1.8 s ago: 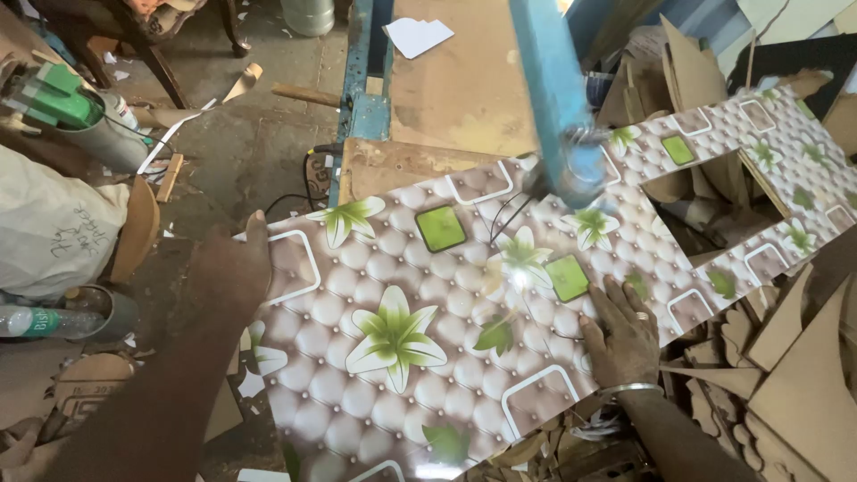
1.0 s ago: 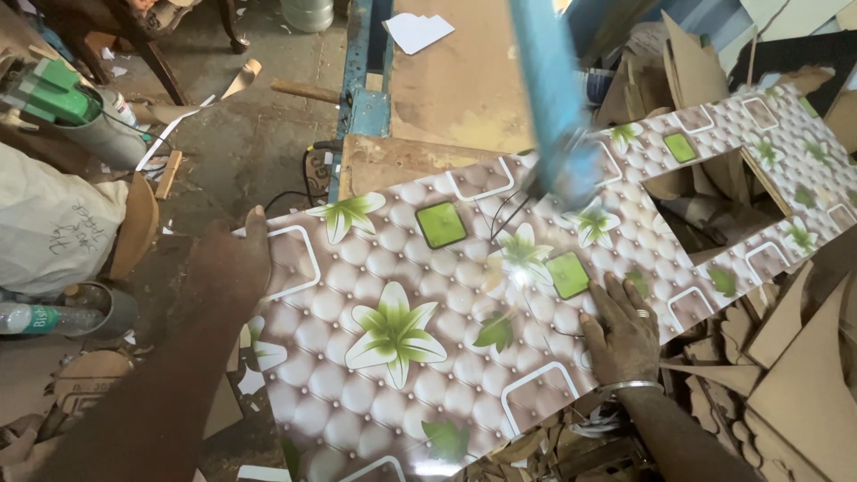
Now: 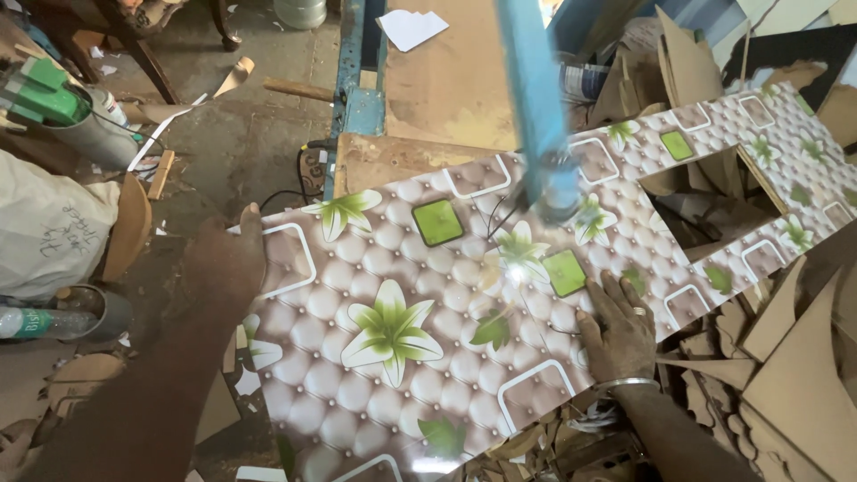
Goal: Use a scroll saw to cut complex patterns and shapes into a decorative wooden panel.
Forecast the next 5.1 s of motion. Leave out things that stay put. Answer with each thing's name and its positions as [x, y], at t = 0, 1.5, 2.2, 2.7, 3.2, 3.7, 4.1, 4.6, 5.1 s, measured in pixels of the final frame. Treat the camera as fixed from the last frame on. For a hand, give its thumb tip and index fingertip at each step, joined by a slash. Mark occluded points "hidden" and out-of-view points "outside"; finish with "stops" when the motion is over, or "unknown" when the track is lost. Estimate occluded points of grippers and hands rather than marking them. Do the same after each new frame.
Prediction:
left hand: [255, 210]/[231, 229] [256, 200]/[229, 217] [254, 197]/[226, 217] [257, 196]/[229, 218] [258, 195]/[232, 210] [256, 193]/[226, 208] stops

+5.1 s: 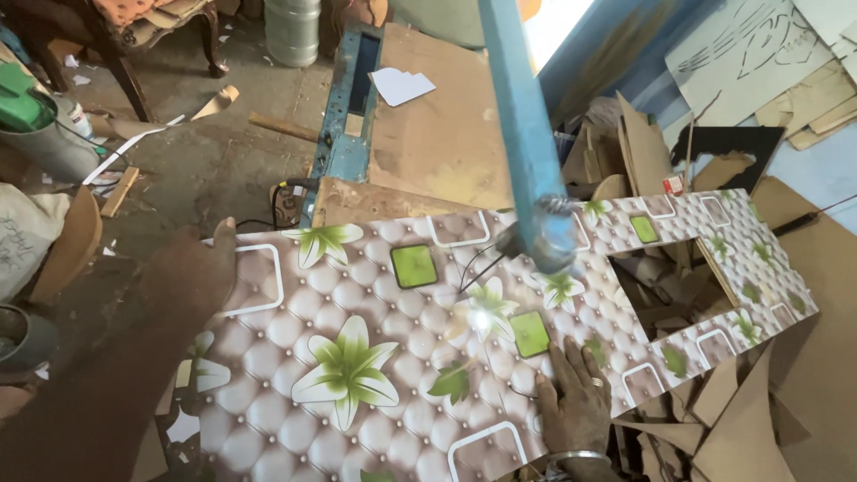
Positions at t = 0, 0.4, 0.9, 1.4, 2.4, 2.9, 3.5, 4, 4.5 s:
left hand: [230, 226]/[200, 246] [229, 227]/[198, 246] [228, 232]/[202, 246] [225, 238]/[215, 246] [197, 289]/[190, 306] [199, 284]/[189, 306] stops

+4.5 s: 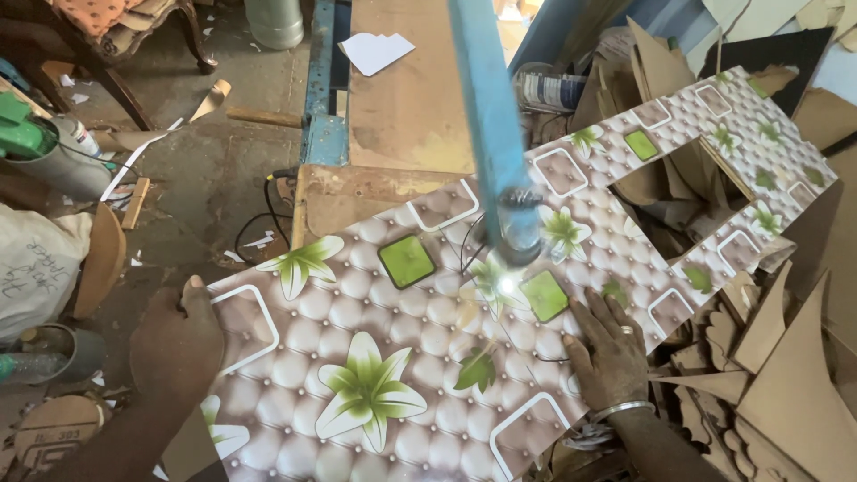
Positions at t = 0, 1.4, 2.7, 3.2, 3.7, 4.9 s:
left hand: [196, 282]/[193, 305] [197, 281]/[193, 304] [199, 269]/[199, 284] [199, 261]/[193, 284] [196, 263]/[184, 288] [200, 251]/[195, 273]

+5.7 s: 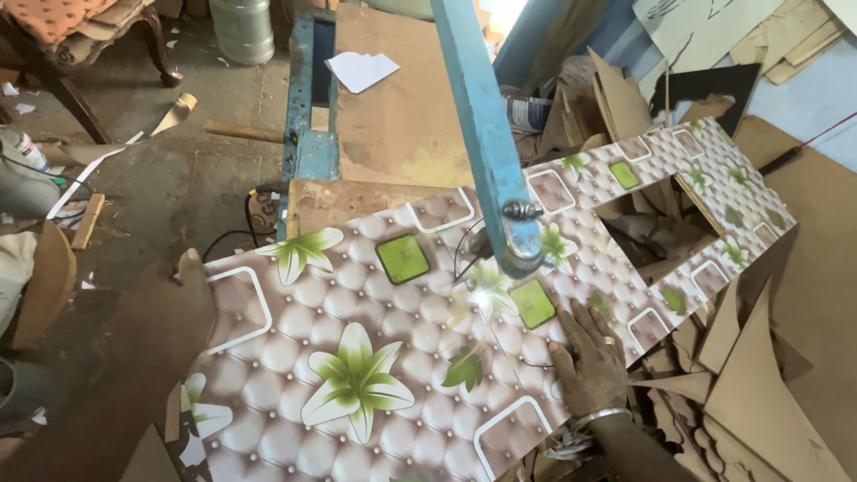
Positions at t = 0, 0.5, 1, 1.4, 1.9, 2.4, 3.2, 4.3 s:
left hand: [194, 255]/[183, 275] [194, 256]/[180, 283] [196, 254]/[182, 278] [195, 251]/[184, 273] [196, 246]/[187, 264] [195, 244]/[187, 264] [198, 241]/[189, 264] [203, 238]/[194, 262]

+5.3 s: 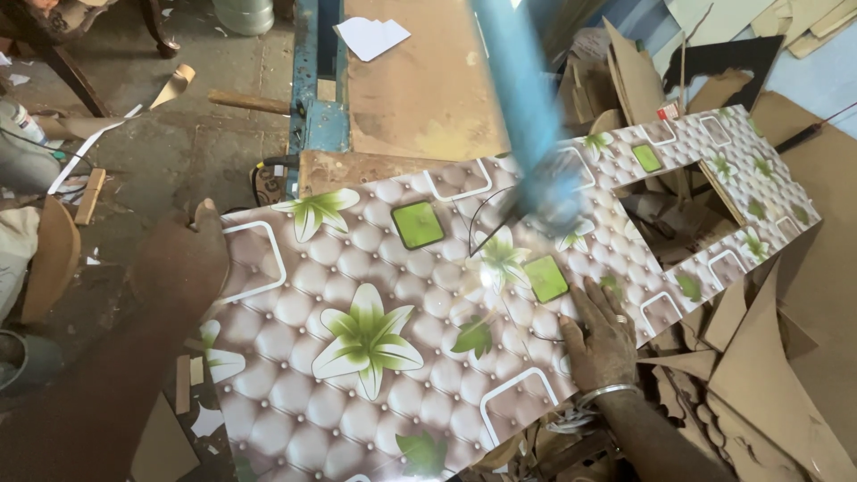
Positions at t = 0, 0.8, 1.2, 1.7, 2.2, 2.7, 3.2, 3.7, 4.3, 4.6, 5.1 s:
left hand: [209, 206]/[195, 229] [211, 201]/[204, 218] [210, 198]/[209, 216] [215, 195]/[209, 216] [214, 192]/[205, 215] [213, 188]/[200, 209] [211, 185]/[200, 209] [209, 182]/[202, 205] [207, 179]/[195, 203] [206, 176]/[195, 199] [205, 174]/[191, 196]

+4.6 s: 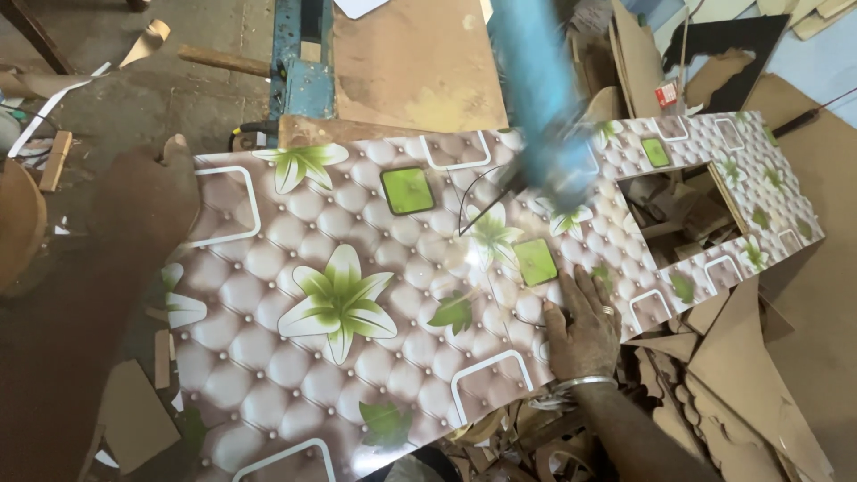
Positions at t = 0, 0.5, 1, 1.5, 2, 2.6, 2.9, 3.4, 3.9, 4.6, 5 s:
left hand: [180, 141]/[168, 167] [178, 139]/[164, 163] [174, 134]/[162, 161] [172, 133]/[160, 164] [164, 163]/[157, 193] [151, 209]/[143, 233] [151, 203]/[141, 230] [149, 203]/[144, 231] [153, 198]/[148, 228] [155, 190]/[152, 219] [156, 188]/[150, 216]

